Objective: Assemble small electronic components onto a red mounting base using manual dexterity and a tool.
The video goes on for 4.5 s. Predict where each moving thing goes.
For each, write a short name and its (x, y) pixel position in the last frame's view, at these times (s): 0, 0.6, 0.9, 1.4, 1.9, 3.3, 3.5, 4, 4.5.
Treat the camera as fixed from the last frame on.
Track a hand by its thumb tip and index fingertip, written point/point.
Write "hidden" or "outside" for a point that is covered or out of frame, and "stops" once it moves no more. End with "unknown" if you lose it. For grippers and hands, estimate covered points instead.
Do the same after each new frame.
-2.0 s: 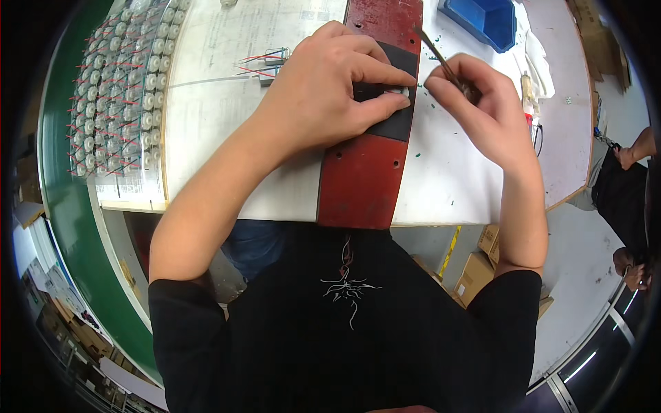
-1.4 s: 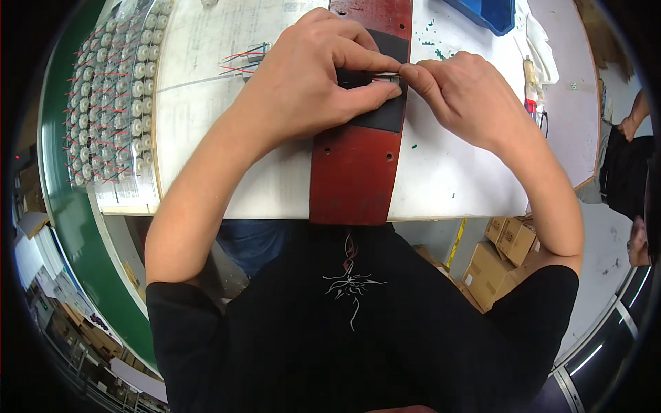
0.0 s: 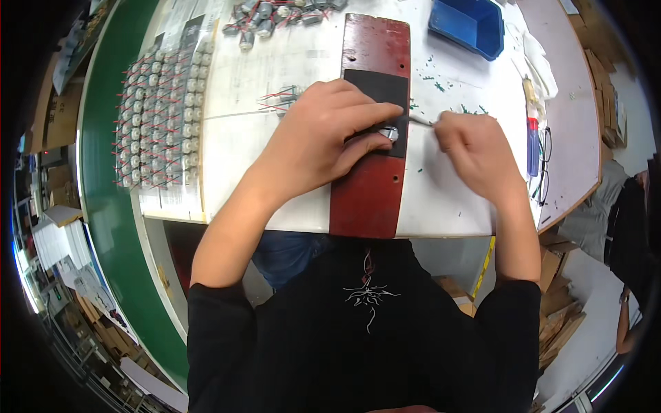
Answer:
screwdriver with brown handle: (432, 124) (444, 106) (451, 96) (470, 113) (502, 85) (462, 94) (469, 93) (487, 85) (429, 78)
small grey motor with wires: (387, 134) (396, 134) (322, 66) hidden hidden hidden hidden hidden hidden
small grey motor with wires: hidden hidden hidden hidden (375, 72) (391, 111) (389, 104) stops
left hand: (386, 147)/(399, 119) (388, 142)/(396, 125) (323, 83)/(331, 59) (300, 24)/(294, 11) (364, 78)/(360, 59) (406, 122)/(405, 106) (408, 109)/(405, 101) (398, 112)/(396, 89) (385, 111)/(382, 84)
right hand: (440, 122)/(452, 142) (408, 129)/(439, 145) (447, 113)/(448, 130) (447, 108)/(458, 110) (485, 98)/(489, 88) (421, 108)/(423, 100) (424, 106)/(426, 98) (443, 95)/(443, 86) (404, 102)/(409, 98)

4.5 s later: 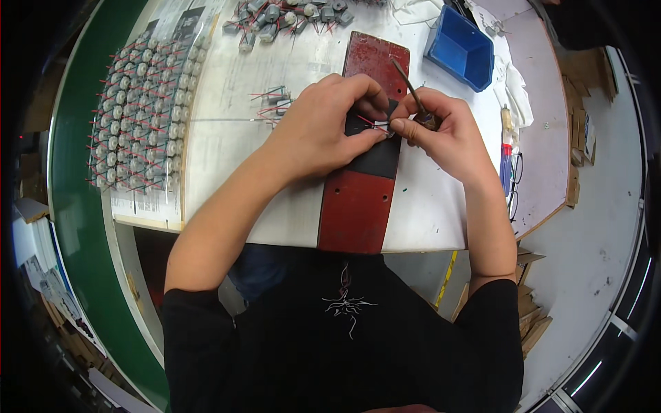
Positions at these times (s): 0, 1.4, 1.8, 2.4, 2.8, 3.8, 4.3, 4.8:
screwdriver with brown handle: (419, 105) (430, 116) (399, 127) (399, 123) (399, 131) (423, 84) (481, 99) (484, 108)
small grey motor with wires: (382, 128) (388, 130) (386, 132) (388, 128) (386, 129) (278, 163) (273, 137) (273, 137)
left hand: (375, 133)/(376, 107) (385, 137)/(392, 120) (379, 139)/(387, 119) (388, 132)/(388, 119) (387, 136)/(387, 121) (278, 175)/(280, 153) (293, 65)/(288, 45) (301, 42)/(297, 31)
right hand: (393, 126)/(397, 122) (422, 134)/(424, 124) (409, 126)/(425, 127) (405, 127)/(427, 135) (402, 133)/(422, 142) (424, 95)/(428, 90) (453, 102)/(450, 96) (457, 109)/(454, 103)

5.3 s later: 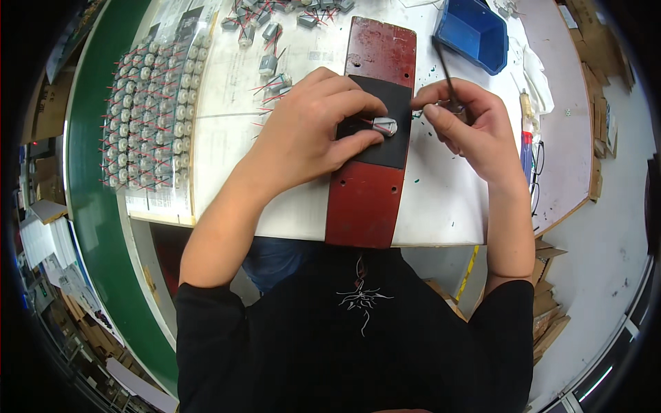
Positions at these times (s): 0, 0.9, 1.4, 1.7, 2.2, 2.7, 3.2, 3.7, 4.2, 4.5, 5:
screwdriver with brown handle: (452, 95) (428, 102) (428, 105) (437, 103) (429, 129) (404, 113) (405, 123) (403, 116) (486, 83) (446, 95) (449, 88)
small grey motor with wires: (384, 126) (377, 128) (388, 125) (386, 123) (392, 123) (390, 122) (391, 125) (390, 124) (341, 69) (277, 50) (271, 32)
left hand: (375, 137)/(376, 114) (383, 131)/(380, 120) (378, 121)/(371, 111) (396, 128)/(389, 103) (394, 128)/(395, 113) (392, 126)/(391, 113) (391, 127)/(393, 111) (393, 129)/(394, 115) (353, 85)/(353, 69) (286, 54)/(282, 35) (270, 60)/(275, 46)
right hand: (427, 107)/(421, 102) (398, 120)/(396, 107) (398, 118)/(395, 107) (401, 119)/(401, 104) (427, 126)/(429, 123) (408, 112)/(425, 119) (405, 120)/(421, 134) (406, 114)/(423, 126) (446, 97)/(447, 97) (429, 114)/(434, 101) (447, 106)/(449, 100)

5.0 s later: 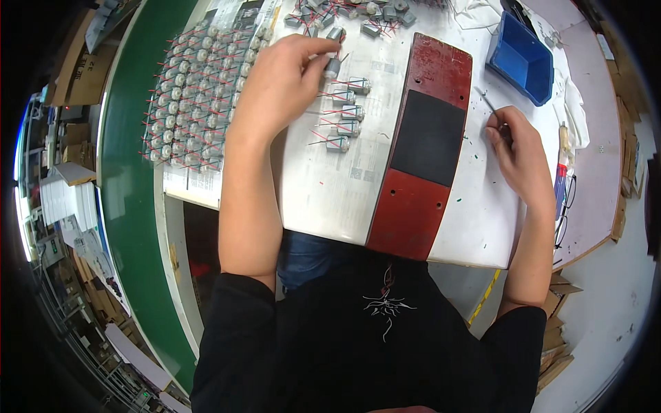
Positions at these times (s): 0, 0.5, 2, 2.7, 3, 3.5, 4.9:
screwdriver with brown handle: (496, 114) (534, 117) (501, 127) (480, 128) (479, 124) (479, 151) (483, 120)
small grey motor with wires: (332, 68) (330, 41) (442, 144) stops
left hand: (332, 63)/(337, 50) (321, 57)/(318, 38) (430, 148)/(445, 123) (437, 149)/(439, 121) (443, 148)/(445, 120) (443, 152)/(450, 134) (442, 148)/(452, 116)
right hand: (492, 131)/(494, 125) (505, 119)/(501, 112) (471, 130)/(466, 124) (452, 139)/(452, 126) (453, 140)/(452, 125) (481, 151)/(482, 150) (453, 144)/(457, 132)

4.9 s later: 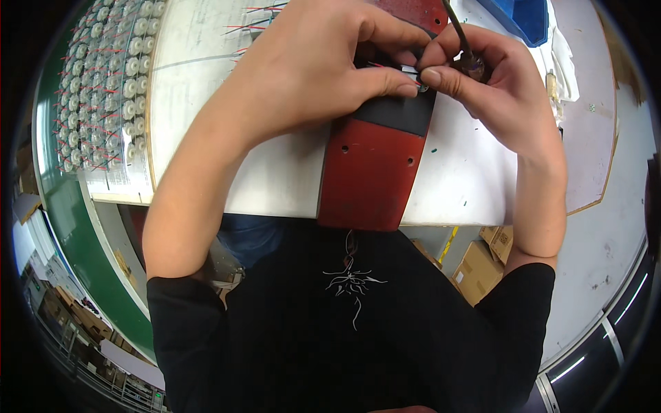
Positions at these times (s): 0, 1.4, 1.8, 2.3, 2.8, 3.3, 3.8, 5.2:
screwdriver with brown handle: (467, 54) (424, 74) (414, 82) (535, 81) (501, 72) (496, 78) (495, 71) (504, 64)
small grey motor with wires: (414, 78) (417, 83) (411, 83) outside stops
small grey motor with wires: hidden hidden hidden hidden outside (403, 94) (407, 84) (434, 82)
left hand: (415, 86)/(427, 44) (420, 87)/(424, 67) (403, 88)/(421, 65) outside outside (389, 112)/(428, 68) (387, 97)/(410, 66) (416, 76)/(421, 58)
right hand: (426, 81)/(430, 66) (425, 75)/(456, 104) (427, 78)/(450, 102) (530, 73)/(505, 89) (486, 89)/(496, 81) (481, 88)/(484, 72) (469, 80)/(476, 75) (450, 68)/(446, 49)

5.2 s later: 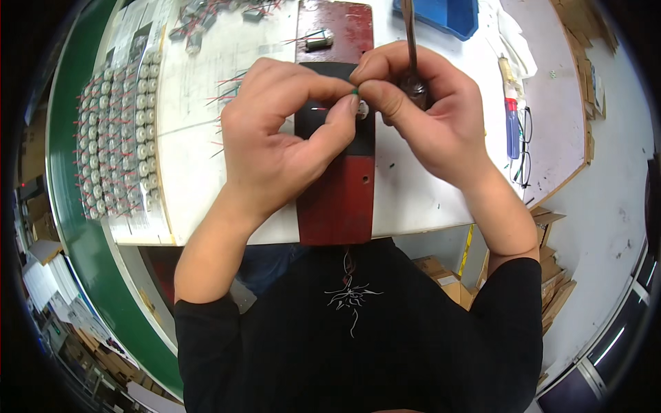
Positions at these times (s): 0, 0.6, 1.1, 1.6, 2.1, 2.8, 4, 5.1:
screwdriver with brown handle: (413, 72) (391, 79) (394, 81) (392, 81) (388, 80) (398, 80) (373, 104) (475, 61)
small grey motor with wires: (359, 109) (363, 109) (365, 110) (365, 111) (365, 114) (361, 110) (361, 111) (329, 57)
left hand: (345, 109)/(343, 94) (343, 104)/(343, 89) (345, 108)/(346, 92) (345, 109)/(347, 92) (344, 109)/(345, 91) (359, 120)/(356, 87) (363, 119)/(354, 106) (208, 32)/(206, 19)
right hand: (366, 94)/(361, 80) (368, 106)/(373, 94) (367, 109)/(368, 96) (367, 102)/(368, 91) (365, 106)/(361, 87) (370, 106)/(376, 92) (374, 103)/(412, 124) (454, 66)/(449, 83)

